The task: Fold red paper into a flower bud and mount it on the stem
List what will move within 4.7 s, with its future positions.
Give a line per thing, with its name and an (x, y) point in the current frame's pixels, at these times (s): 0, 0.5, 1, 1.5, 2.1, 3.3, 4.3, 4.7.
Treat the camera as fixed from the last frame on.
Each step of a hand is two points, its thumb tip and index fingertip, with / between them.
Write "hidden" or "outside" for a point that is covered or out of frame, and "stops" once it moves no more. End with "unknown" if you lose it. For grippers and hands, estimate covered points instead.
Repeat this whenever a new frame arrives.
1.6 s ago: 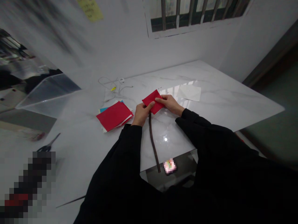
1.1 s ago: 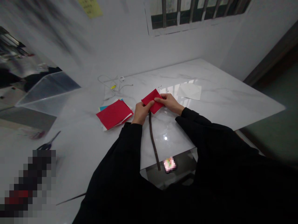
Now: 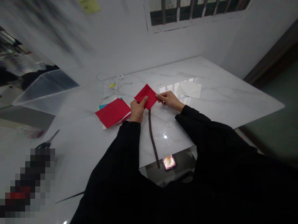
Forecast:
folded red paper: (147, 96) (155, 104) (155, 104) (155, 105) (154, 102) (146, 99) stops
small metal pin: hidden hidden hidden hidden hidden hidden (163, 89) (156, 94)
left hand: (149, 95)/(146, 96) (157, 103)/(155, 101) (157, 103)/(155, 102) (157, 104)/(155, 103) (155, 101)/(154, 101) (148, 98)/(147, 99) stops
right hand: (154, 94)/(158, 102) (155, 92)/(155, 96) (152, 97)/(154, 100) (154, 92)/(155, 100) (157, 87)/(158, 99) (166, 90)/(166, 90) (163, 88)/(163, 90) (156, 92)/(157, 92)

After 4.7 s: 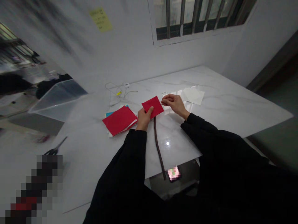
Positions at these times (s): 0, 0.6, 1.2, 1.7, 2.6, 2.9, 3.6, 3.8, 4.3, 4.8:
folded red paper: (153, 106) (154, 106) (154, 105) (153, 105) (155, 104) (155, 105) (155, 105) (156, 105) (166, 98) (167, 99)
small metal pin: (162, 102) (157, 107) (157, 106) (157, 105) hidden hidden hidden hidden hidden hidden
left hand: (154, 106)/(153, 107) (156, 106)/(155, 106) (157, 106)/(156, 105) (157, 105)/(155, 104) (157, 105)/(155, 104) (157, 105)/(155, 104) (156, 105)/(155, 105) (157, 105)/(155, 105) (153, 106)/(152, 105) (160, 113)/(156, 109)
right hand: (161, 100)/(162, 100) (157, 107)/(157, 107) (157, 107)/(157, 107) (156, 106)/(158, 102) (156, 105)/(156, 102) (156, 105)/(156, 103) (155, 107)/(156, 103) (155, 107)/(156, 104) (165, 100)/(166, 98) (166, 102)/(167, 100)

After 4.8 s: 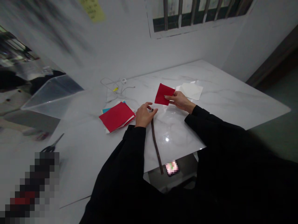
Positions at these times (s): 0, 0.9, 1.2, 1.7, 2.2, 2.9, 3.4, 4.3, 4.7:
folded red paper: (164, 95) (161, 108) (161, 107) (163, 106) (161, 105) (163, 105) (161, 105) (159, 104) (162, 99)
brown stick stem: (156, 143) (146, 139) (146, 139) (147, 139) (147, 140) (147, 137) (147, 138) (153, 141) (146, 136)
right hand: (164, 98)/(164, 95) (161, 109)/(161, 108) (160, 107)/(160, 106) (160, 107)/(161, 106) (161, 107)/(162, 104) (160, 106)/(162, 105) (160, 106)/(162, 104) (159, 106)/(158, 104) (162, 101)/(162, 99)

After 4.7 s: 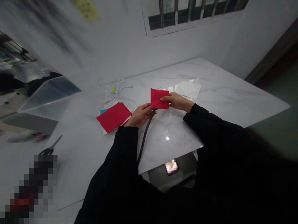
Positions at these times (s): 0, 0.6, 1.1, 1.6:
folded red paper: (159, 99) (161, 97) (156, 94) (152, 93)
brown stick stem: (144, 136) (144, 131) (144, 129) (143, 129)
left hand: (155, 107)/(155, 105) (155, 112)/(156, 108) (152, 110)/(151, 107) (150, 108)/(148, 105)
right hand: (159, 100)/(160, 99) (160, 98)/(161, 97) (165, 89)/(167, 85) (168, 97)/(165, 100)

